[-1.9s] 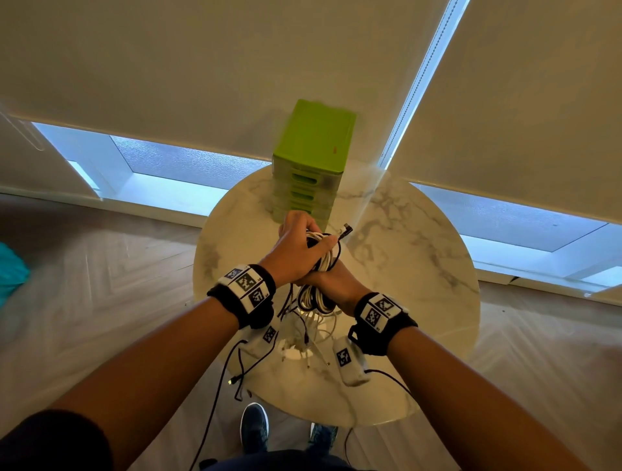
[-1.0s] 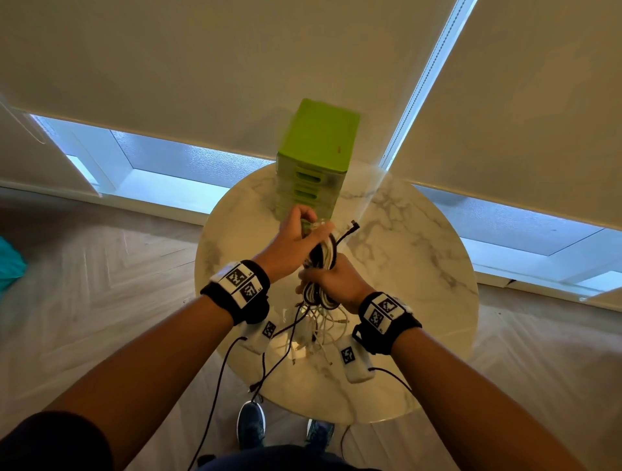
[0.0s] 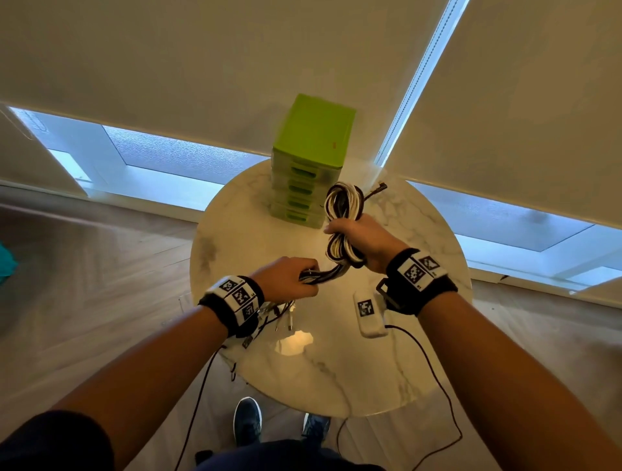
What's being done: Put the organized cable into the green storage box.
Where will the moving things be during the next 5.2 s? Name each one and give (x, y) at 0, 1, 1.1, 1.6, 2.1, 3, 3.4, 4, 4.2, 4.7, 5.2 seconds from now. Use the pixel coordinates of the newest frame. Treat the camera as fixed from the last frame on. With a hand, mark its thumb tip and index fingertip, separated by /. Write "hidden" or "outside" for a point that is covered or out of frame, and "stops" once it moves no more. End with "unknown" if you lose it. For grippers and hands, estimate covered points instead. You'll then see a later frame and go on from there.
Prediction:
coiled black and white cable bundle: (343, 225) (331, 278) (333, 275) (333, 273) (337, 258) (348, 241) (343, 245) (332, 241) (331, 239) (334, 238) (342, 233)
left hand: (317, 289)/(315, 285) (318, 277)/(311, 255) (315, 275)/(312, 248) (319, 264)/(318, 238) (310, 239)/(312, 235) (296, 221)/(290, 225) (298, 232)/(273, 196) (310, 227)/(321, 223) (311, 214)/(330, 223) (310, 222)/(323, 210) (318, 224)/(323, 202)
right hand: (327, 228)/(338, 233) (313, 299)/(321, 295) (317, 294)/(324, 293) (318, 290)/(318, 289) (315, 271)/(319, 271) (329, 245)/(325, 250) (329, 252)/(337, 260) (309, 251)/(305, 234) (309, 247)/(305, 233) (309, 247)/(307, 232) (320, 237)/(318, 225)

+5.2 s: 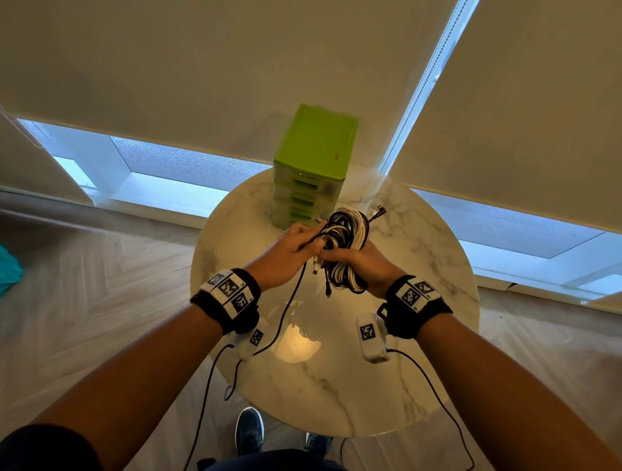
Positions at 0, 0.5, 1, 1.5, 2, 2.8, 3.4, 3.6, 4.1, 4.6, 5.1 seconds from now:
coiled black and white cable bundle: (344, 249) (343, 248) (339, 252) (342, 256) (359, 239) (350, 258) (349, 241) (349, 240) (341, 266) (341, 265) (334, 266)
left hand: (319, 239)/(324, 217) (315, 241)/(318, 231) (314, 253)/(316, 243) (314, 262)/(321, 252) (321, 274)/(330, 253) (324, 279)/(319, 270) (317, 280)/(309, 274) (304, 291)/(297, 294) (312, 254)/(313, 246) (313, 248)/(313, 242) (312, 247)/(313, 243)
right hand: (321, 254)/(319, 240) (320, 255)/(317, 239) (315, 252)/(310, 239) (319, 257)/(315, 256) (334, 237)/(335, 240) (327, 254)/(325, 258) (329, 234)/(326, 242) (326, 243)/(326, 250) (321, 272)/(326, 271) (326, 269)/(322, 266) (315, 272)/(319, 266)

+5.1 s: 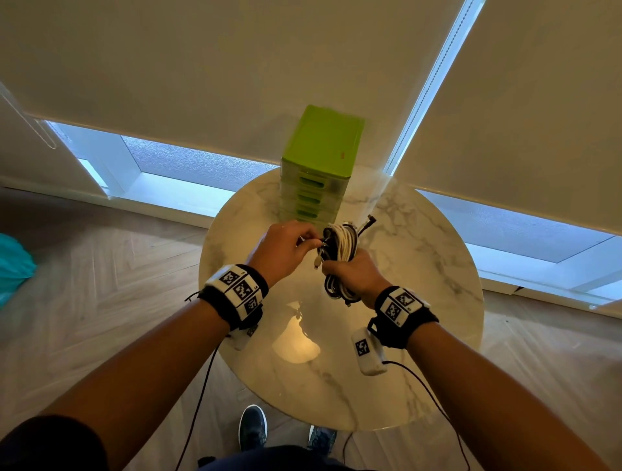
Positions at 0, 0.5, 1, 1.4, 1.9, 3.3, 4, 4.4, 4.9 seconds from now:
coiled black and white cable bundle: (339, 260) (340, 263) (339, 258) (358, 229) (350, 248) (354, 227) (332, 264) (318, 269) (304, 274)
left hand: (319, 241)/(319, 238) (319, 241)/(324, 235) (317, 241)/(323, 227) (317, 269)/(321, 288) (300, 277)/(280, 279) (313, 246)/(325, 262) (310, 238)/(310, 235) (304, 242)/(310, 233) (309, 238)/(309, 241)
right hand: (321, 266)/(325, 260) (317, 274)/(317, 265) (316, 263)/(315, 252) (337, 223)/(337, 221) (332, 259)/(332, 260) (330, 230)/(333, 224) (308, 267)/(310, 248) (295, 282)/(296, 263) (276, 295)/(286, 260)

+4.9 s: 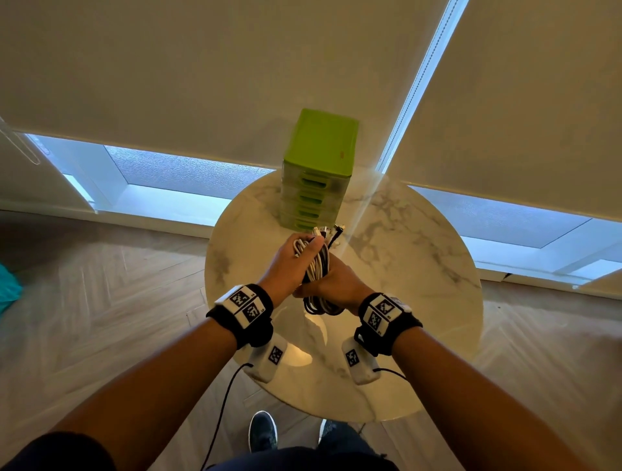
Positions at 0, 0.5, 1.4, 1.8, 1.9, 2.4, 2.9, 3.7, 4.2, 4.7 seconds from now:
coiled black and white cable bundle: (317, 271) (339, 262) (344, 258) (337, 250) (333, 245) (309, 236) (308, 241) (300, 248) stops
clear plastic drawer with green handle: (305, 224) (305, 224) (303, 228) (299, 247) (298, 250) (295, 249) (300, 254) (304, 262) stops
left hand: (320, 235)/(318, 239) (294, 233)/(300, 243) (304, 228)/(312, 234) (296, 254)/(309, 260) (297, 260)/(308, 268) (281, 255)/(266, 252) (287, 268)/(273, 258) (312, 237)/(300, 233) (317, 243)/(307, 239) (316, 237)/(314, 237)
right hand: (291, 294)/(297, 259) (324, 273)/(328, 254) (330, 272)/(332, 256) (321, 262)/(325, 249) (314, 254)/(321, 241) (290, 236)/(309, 228) (289, 240)/(309, 237) (283, 248)/(310, 246) (294, 255)/(312, 249) (306, 263)/(319, 251)

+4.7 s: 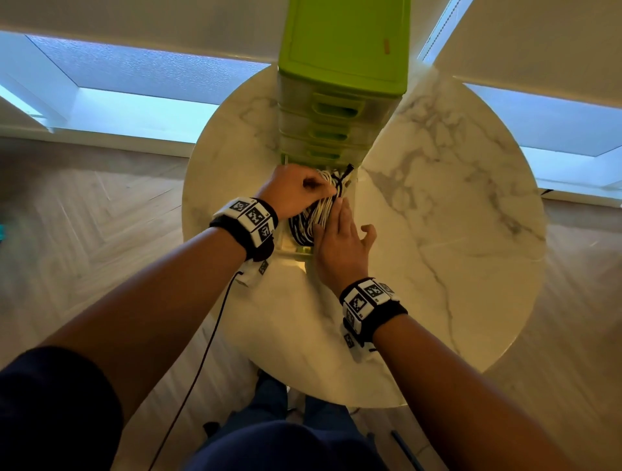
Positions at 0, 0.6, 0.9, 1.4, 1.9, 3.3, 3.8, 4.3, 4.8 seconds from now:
coiled black and white cable bundle: (313, 209) (320, 212) (322, 212) (326, 213) (316, 208) (315, 208) (315, 203) (313, 202) (313, 197)
left hand: (334, 189)/(329, 186) (341, 194)/(349, 181) (351, 187)/(351, 181) (352, 186)/(352, 186) (336, 188)/(339, 174) (328, 182)/(340, 170) (328, 187)/(321, 180) (303, 172)/(281, 138) (295, 142)/(284, 125)
right hand: (320, 226)/(336, 204) (324, 232)/(335, 210) (326, 235)/(337, 211) (326, 237)/(335, 215) (319, 241)/(330, 204) (310, 231)/(326, 200) (283, 241)/(325, 200) (275, 254)/(311, 198) (275, 241)/(310, 191)

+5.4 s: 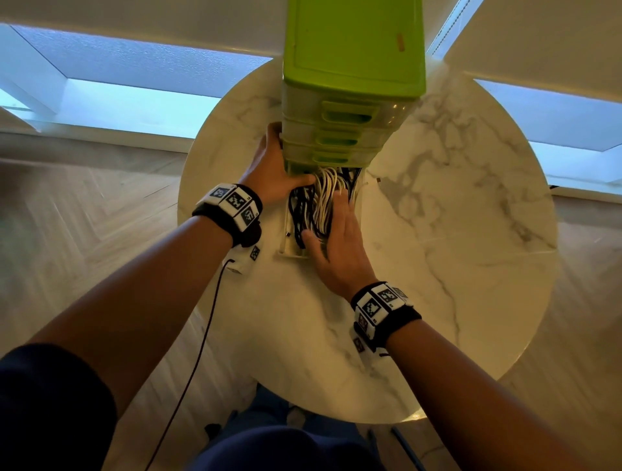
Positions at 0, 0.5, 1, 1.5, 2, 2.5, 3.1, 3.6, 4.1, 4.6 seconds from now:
coiled black and white cable bundle: (319, 204) (319, 207) (319, 207) (316, 203) (322, 206) (318, 196) (322, 198) (318, 196) (319, 193) (320, 191)
clear plastic drawer with green handle: (319, 215) (319, 215) (319, 215) (318, 214) (327, 212) (323, 202) (323, 205) (322, 204) (325, 201) (326, 198)
left hand: (315, 181)/(282, 133) (339, 183)/(275, 133) (340, 182)/(278, 131) (314, 159)/(285, 131) (305, 153)/(287, 129) (303, 154)/(287, 133) (304, 154)/(288, 135) (303, 154)/(285, 134) (303, 162)/(284, 123) (305, 152)/(286, 132)
right hand: (305, 231)/(335, 194) (341, 211)/(344, 203) (343, 216)/(344, 179) (296, 231)/(337, 177) (319, 266)/(331, 177) (308, 249)/(330, 168) (350, 171)/(353, 170) (302, 215)/(332, 176) (301, 215)/(337, 174) (306, 237)/(319, 183)

